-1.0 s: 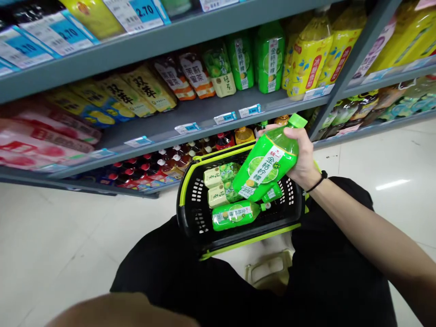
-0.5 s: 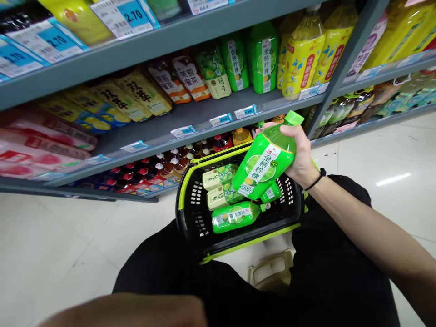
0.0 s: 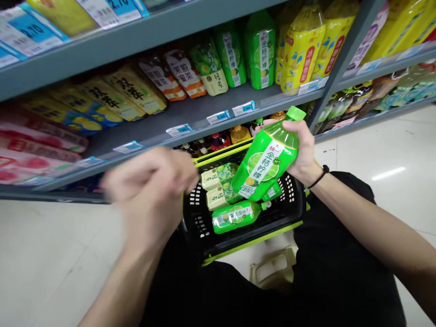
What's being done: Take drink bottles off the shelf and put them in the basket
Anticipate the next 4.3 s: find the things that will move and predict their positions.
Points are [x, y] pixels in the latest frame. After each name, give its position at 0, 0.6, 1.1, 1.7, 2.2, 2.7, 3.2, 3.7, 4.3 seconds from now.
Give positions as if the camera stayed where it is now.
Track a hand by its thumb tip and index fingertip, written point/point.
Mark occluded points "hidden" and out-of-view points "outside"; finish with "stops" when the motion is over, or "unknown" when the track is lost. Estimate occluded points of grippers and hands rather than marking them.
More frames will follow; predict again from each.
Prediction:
large green kumquat-lemon drink bottle: [267, 158] [251, 177] [249, 175] [252, 174] [249, 193] [252, 197] [252, 201] [253, 200] [250, 203]
right hand: [282, 120]/[269, 125] [260, 133]/[259, 141] [255, 137]/[256, 144] [256, 141]/[258, 146] [242, 167]/[236, 165] [250, 157]/[228, 184] [244, 154]/[233, 186] [242, 162]/[237, 185] [253, 148]/[237, 165]

